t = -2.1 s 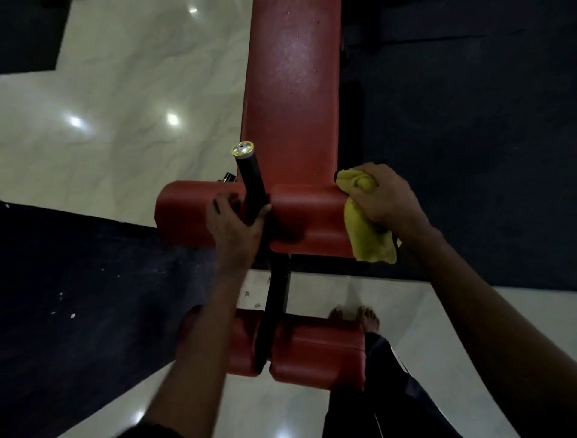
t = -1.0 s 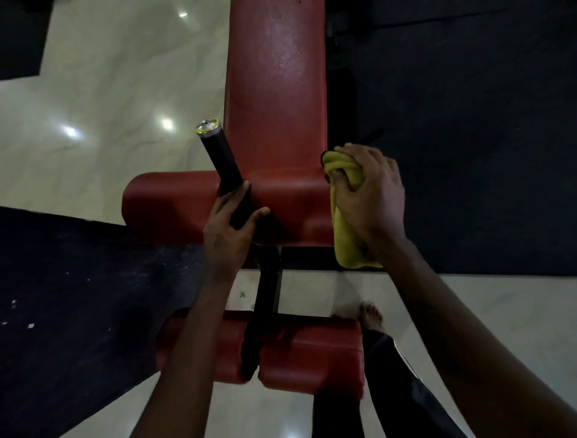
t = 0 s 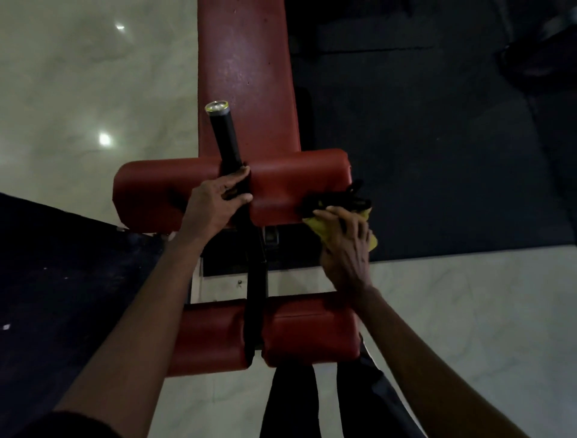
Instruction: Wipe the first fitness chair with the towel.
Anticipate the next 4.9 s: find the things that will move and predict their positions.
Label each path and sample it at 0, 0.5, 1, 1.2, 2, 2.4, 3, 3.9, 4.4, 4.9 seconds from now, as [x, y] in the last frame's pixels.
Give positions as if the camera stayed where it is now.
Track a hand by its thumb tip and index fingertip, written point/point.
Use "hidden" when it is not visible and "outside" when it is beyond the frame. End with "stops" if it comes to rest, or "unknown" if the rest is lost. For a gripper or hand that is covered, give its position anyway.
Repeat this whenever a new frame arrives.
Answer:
yellow and black towel: [338, 217] [342, 191] [350, 169] [352, 171] [338, 153] [327, 145] [314, 160] [293, 154] [242, 94] [222, 110]
left hand: [250, 199]/[245, 169] [258, 190]/[245, 166] [287, 174]/[259, 158] [299, 164]/[262, 155] [284, 167]/[261, 156] [285, 167]/[261, 160] [283, 159]/[255, 159] [279, 169]/[257, 165] [285, 152]/[272, 172] [284, 158]/[274, 185]
right hand: [332, 237]/[322, 207] [328, 169]/[330, 142] [330, 144]/[329, 140] [333, 145]/[330, 139] [307, 142]/[299, 145] [301, 145]/[292, 141] [288, 160]/[277, 162] [269, 156]/[262, 161] [238, 99]/[219, 94] [230, 117]/[202, 121]

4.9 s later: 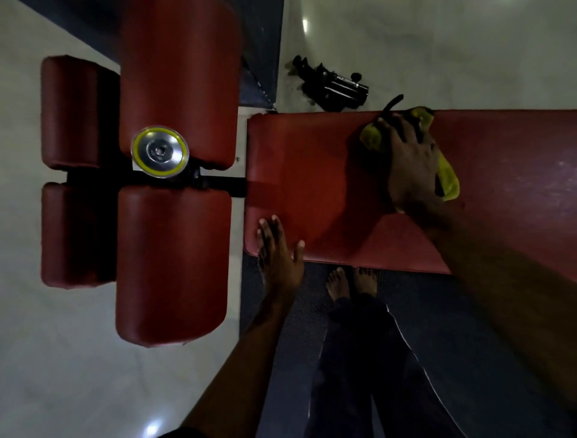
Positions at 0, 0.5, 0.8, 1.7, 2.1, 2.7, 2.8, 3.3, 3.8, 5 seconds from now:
yellow and black towel: [408, 152] [372, 143] [333, 186] [316, 168] [288, 126] [286, 117] [286, 122] [272, 147] [277, 184] [299, 245]
left hand: [303, 239]/[272, 218] [301, 239]/[274, 220] [300, 239]/[271, 220] [311, 235]/[278, 230] [313, 237]/[270, 235] [313, 236]/[272, 236] [313, 236]/[272, 235] [312, 238]/[269, 244] [323, 261]/[286, 257] [287, 325]/[274, 316]
right hand: [395, 163]/[388, 118] [345, 156]/[342, 117] [327, 214]/[299, 192] [314, 199]/[291, 166] [276, 141]/[258, 116] [270, 127]/[259, 102] [268, 134]/[257, 109] [259, 175]/[240, 151] [269, 206]/[245, 189] [310, 267]/[282, 271]

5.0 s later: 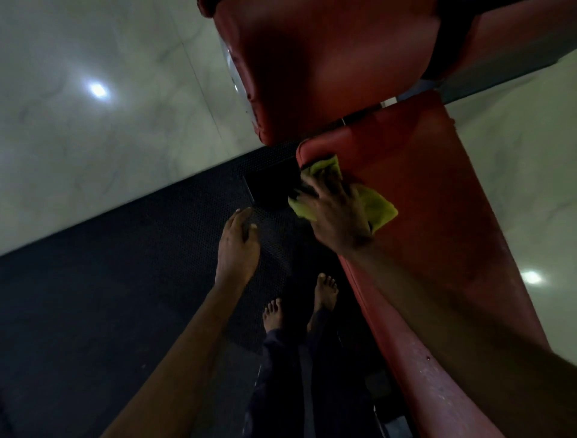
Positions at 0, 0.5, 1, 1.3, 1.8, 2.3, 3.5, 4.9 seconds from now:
yellow and black towel: [337, 197] [404, 187] [450, 186] [438, 196] [446, 166] [476, 209] [403, 254] [360, 284]
left hand: [252, 225]/[248, 208] [320, 194]/[316, 173] [350, 171]/[346, 138] [382, 163]/[376, 132] [375, 164]/[373, 132] [379, 163]/[376, 131] [366, 168]/[375, 135] [374, 196]/[394, 162]
right hand: [318, 219]/[300, 193] [387, 192]/[394, 160] [432, 187]/[452, 159] [424, 200]/[442, 168] [422, 160]/[444, 128] [456, 189]/[484, 172] [383, 257]/[414, 234] [347, 277]/[376, 272]

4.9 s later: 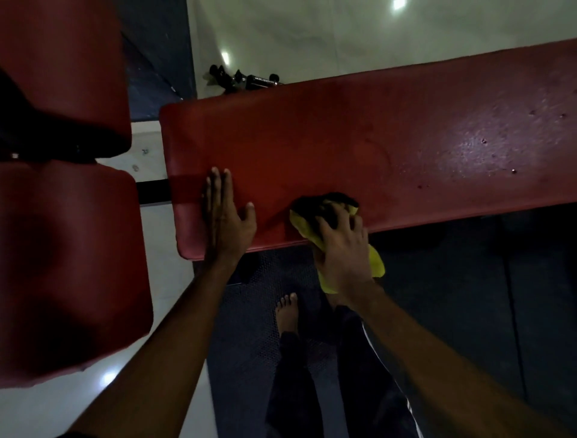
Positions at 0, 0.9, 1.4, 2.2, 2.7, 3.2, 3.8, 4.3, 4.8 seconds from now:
yellow and black towel: [332, 233] [350, 149] [335, 119] [307, 103] [351, 93] [335, 99] [359, 110] [370, 150] [372, 195]
left hand: [249, 198]/[220, 169] [242, 147]/[225, 124] [242, 150]/[225, 127] [229, 125]/[210, 108] [230, 127]/[212, 108] [243, 121]/[229, 103] [280, 120]/[263, 97] [290, 124]/[281, 98] [319, 131]/[309, 103]
right hand: [322, 243]/[325, 214] [325, 152]/[328, 121] [310, 119]/[309, 92] [275, 83]/[285, 72] [339, 83]/[344, 62] [329, 96]/[324, 67] [347, 108]/[344, 79] [342, 149]/[354, 119] [340, 200]/[359, 166]

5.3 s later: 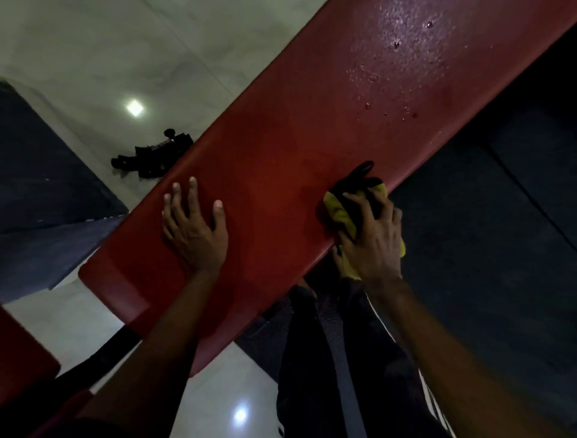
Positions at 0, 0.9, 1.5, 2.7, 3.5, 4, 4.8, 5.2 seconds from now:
yellow and black towel: [359, 217] [348, 192] [316, 155] [245, 112] [310, 99] [308, 111] [352, 193] [416, 170]
left hand: [214, 202]/[188, 183] [207, 179]/[185, 158] [208, 180]/[184, 159] [213, 177]/[182, 157] [213, 177]/[182, 157] [215, 173]/[188, 146] [254, 133]/[237, 106] [269, 120]/[242, 94]
right hand: [341, 230]/[352, 194] [319, 203]/[317, 169] [299, 174]/[329, 113] [220, 122]/[216, 94] [298, 109]/[298, 67] [285, 115]/[280, 72] [332, 203]/[339, 159] [402, 162]/[432, 129]

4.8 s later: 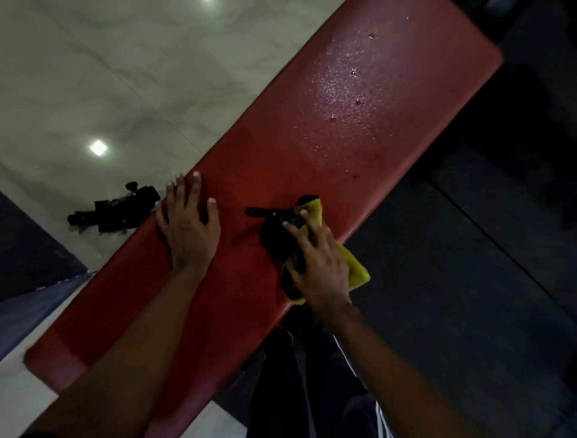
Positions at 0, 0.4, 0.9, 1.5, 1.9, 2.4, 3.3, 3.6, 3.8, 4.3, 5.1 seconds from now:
yellow and black towel: [307, 251] [361, 226] [366, 227] [350, 159] [339, 127] [311, 120] [278, 104] [308, 89] [289, 108] [335, 134] [359, 170]
left hand: [210, 200]/[192, 175] [224, 187]/[197, 165] [235, 173]/[201, 155] [233, 173]/[199, 158] [233, 174]/[200, 158] [234, 175]/[199, 158] [235, 176]/[200, 159] [235, 175]/[200, 159] [235, 175]/[201, 159] [240, 169]/[214, 143] [263, 139]/[238, 118]
right hand: [290, 261]/[291, 221] [348, 218]/[370, 189] [362, 201]/[383, 187] [327, 139]/[336, 120] [315, 112]/[321, 86] [283, 106]/[284, 83] [253, 101]/[248, 82] [277, 78]/[285, 60] [257, 105]/[256, 84] [307, 117]/[326, 96] [343, 176]/[347, 141]

